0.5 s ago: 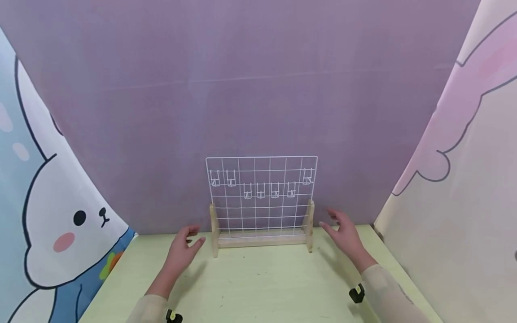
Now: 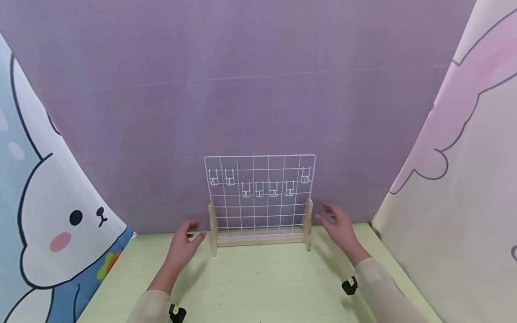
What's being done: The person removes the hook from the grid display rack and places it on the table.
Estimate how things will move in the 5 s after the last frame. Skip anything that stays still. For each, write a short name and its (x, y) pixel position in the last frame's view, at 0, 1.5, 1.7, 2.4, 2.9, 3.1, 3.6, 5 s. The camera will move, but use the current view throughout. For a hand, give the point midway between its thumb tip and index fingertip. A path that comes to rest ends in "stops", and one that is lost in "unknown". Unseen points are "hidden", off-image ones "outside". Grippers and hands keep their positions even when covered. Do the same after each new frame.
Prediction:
left hand: (201, 227) (205, 200) (205, 195) (209, 185) (211, 182) (211, 182) (211, 183) (206, 179)
right hand: (319, 211) (309, 202) stops

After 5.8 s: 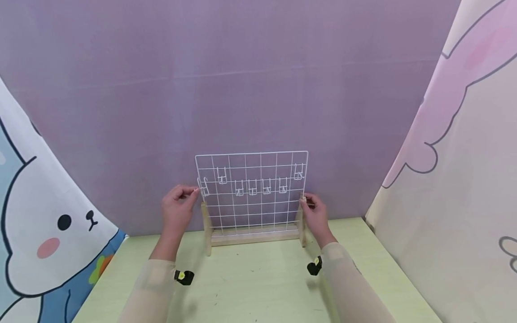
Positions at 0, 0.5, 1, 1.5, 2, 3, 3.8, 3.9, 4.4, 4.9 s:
white wire hook: (204, 188) (206, 199) (211, 207) (215, 215) (219, 228) (224, 241) (225, 245) (225, 245) (225, 247) (224, 250)
left hand: (195, 191) (199, 202) (204, 210) (209, 217) (212, 229) (217, 240) (218, 243) stops

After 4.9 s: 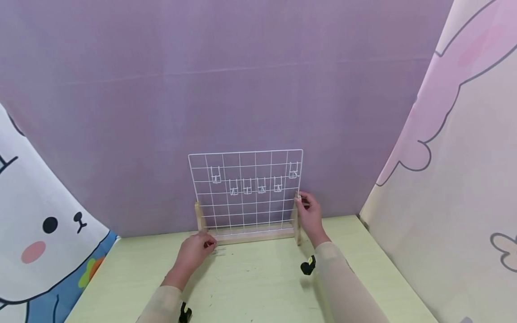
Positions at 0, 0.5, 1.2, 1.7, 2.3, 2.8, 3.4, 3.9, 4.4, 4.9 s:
left hand: (213, 246) (214, 245) (214, 236) (215, 224) (212, 206) (212, 188) (215, 182) stops

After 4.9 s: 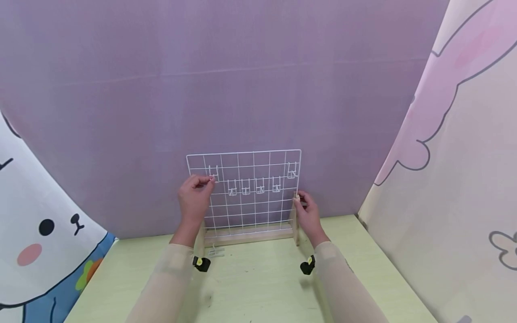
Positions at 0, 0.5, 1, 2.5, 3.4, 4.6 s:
white wire hook: (214, 174) (213, 172) (213, 173) (214, 204) (221, 219) (229, 231)
left hand: (211, 180) (210, 177) (209, 179) (210, 211) (218, 225) (225, 235)

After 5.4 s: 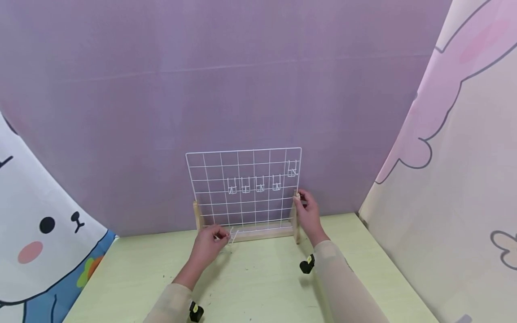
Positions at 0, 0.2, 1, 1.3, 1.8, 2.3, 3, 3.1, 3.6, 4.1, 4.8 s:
white wire hook: (233, 236) (233, 237) (235, 243) (235, 243) (236, 244) (235, 245) stops
left hand: (226, 237) (227, 238) (229, 244) (230, 243) (230, 244) (231, 245) (231, 245) (231, 245) (231, 244) (230, 236) (227, 211)

